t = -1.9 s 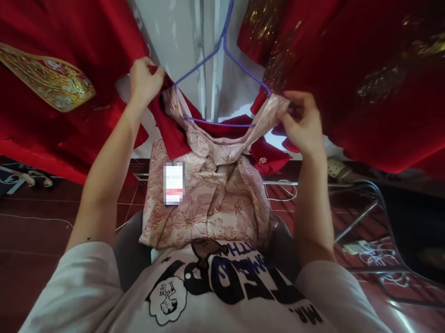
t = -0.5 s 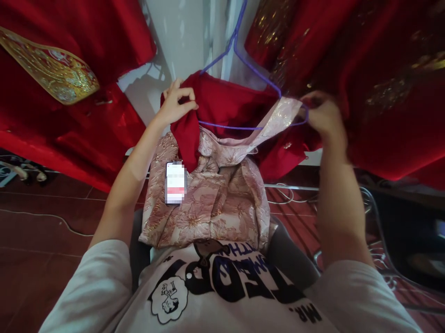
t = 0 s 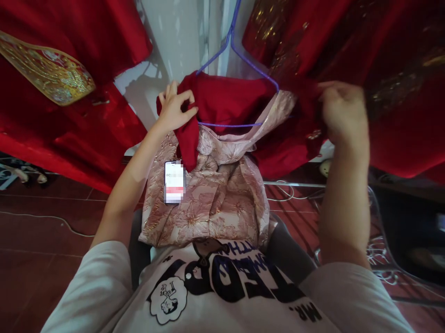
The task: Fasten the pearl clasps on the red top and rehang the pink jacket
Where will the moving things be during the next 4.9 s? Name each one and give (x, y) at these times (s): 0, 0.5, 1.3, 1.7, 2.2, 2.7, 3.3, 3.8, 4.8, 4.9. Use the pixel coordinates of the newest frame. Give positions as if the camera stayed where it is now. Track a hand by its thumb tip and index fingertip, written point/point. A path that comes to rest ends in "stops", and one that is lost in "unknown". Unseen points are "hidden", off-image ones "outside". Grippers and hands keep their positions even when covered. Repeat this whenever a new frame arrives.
pink brocade jacket: (210, 194) (211, 204) stops
left hand: (199, 108)/(192, 106) (195, 112)/(190, 108) (217, 126)/(218, 114) (215, 122)/(217, 111) (215, 126)/(221, 119) (224, 125)/(222, 125) (223, 129)/(224, 129) (221, 128)/(223, 128) (215, 134)/(221, 123) (213, 133)/(219, 123)
right hand: (318, 89)/(304, 89) (225, 123)/(224, 110) (220, 136)/(228, 113) (225, 133)/(225, 122) (228, 133)/(225, 121) (230, 129)/(226, 123) (227, 123)/(231, 110) (226, 122)/(230, 111) (216, 140)/(231, 109) (218, 144)/(233, 114)

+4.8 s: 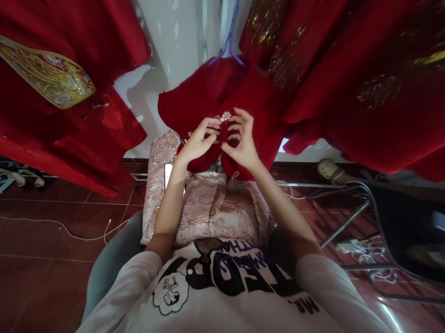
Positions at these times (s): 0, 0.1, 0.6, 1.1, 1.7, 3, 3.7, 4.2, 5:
red top with pearl clasps: (224, 107) (223, 109) (219, 112) (218, 114) stops
left hand: (213, 135)/(220, 125) (212, 135)/(218, 125) (221, 147)/(216, 152) (196, 124)/(197, 138) (189, 140)/(194, 141) (193, 143)/(195, 139) (187, 165)/(191, 153) (197, 165)/(200, 161) (195, 166)/(197, 164)
right hand: (215, 141)/(229, 111) (217, 145)/(231, 116) (220, 144)/(226, 127) (202, 151)/(212, 141) (208, 148)/(204, 149) (195, 164)/(192, 143) (218, 168)/(219, 173) (218, 172)/(217, 168) (204, 166)/(200, 164)

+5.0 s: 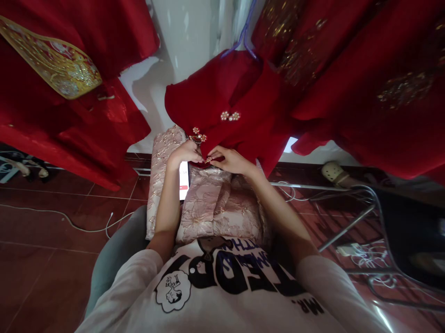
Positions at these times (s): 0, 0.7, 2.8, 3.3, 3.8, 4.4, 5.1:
left hand: (201, 162)/(203, 160) (201, 163)/(202, 162) (201, 165)/(201, 160) (205, 162)/(200, 157) (212, 151)/(205, 148) (203, 135)/(202, 138) (230, 122)/(232, 114)
right hand: (211, 163)/(206, 161) (210, 160)/(203, 165) (212, 161)/(206, 163) (211, 161)/(205, 163) (213, 165)/(211, 170) (215, 172)/(217, 178) (224, 169)/(224, 180)

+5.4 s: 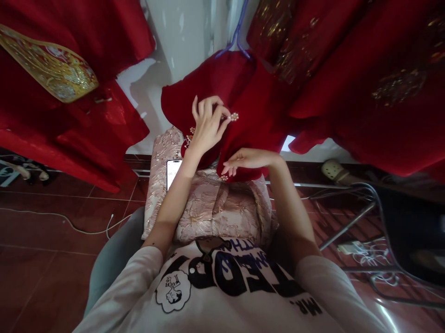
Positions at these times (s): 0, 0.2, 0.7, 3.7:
pink brocade jacket: (213, 204) (213, 204) (213, 204) (211, 188)
left hand: (228, 117)/(229, 114) (229, 117)/(229, 115) (229, 117)/(234, 115) (191, 130)/(190, 131)
right hand: (222, 167)/(221, 177) (224, 165)/(222, 174) (227, 161)/(223, 167) (283, 133)/(290, 135)

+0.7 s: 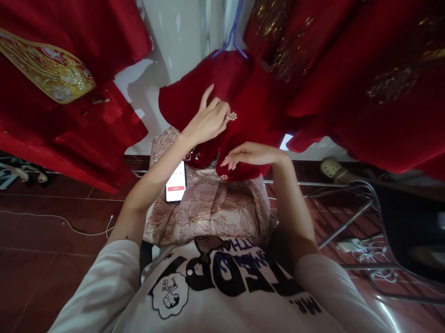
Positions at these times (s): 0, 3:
red top with pearl clasps: (229, 110) (233, 119)
pink brocade jacket: (211, 203) (210, 188)
left hand: (227, 117)/(232, 115) (190, 131)/(188, 132)
right hand: (225, 161)/(222, 167) (281, 133)/(288, 135)

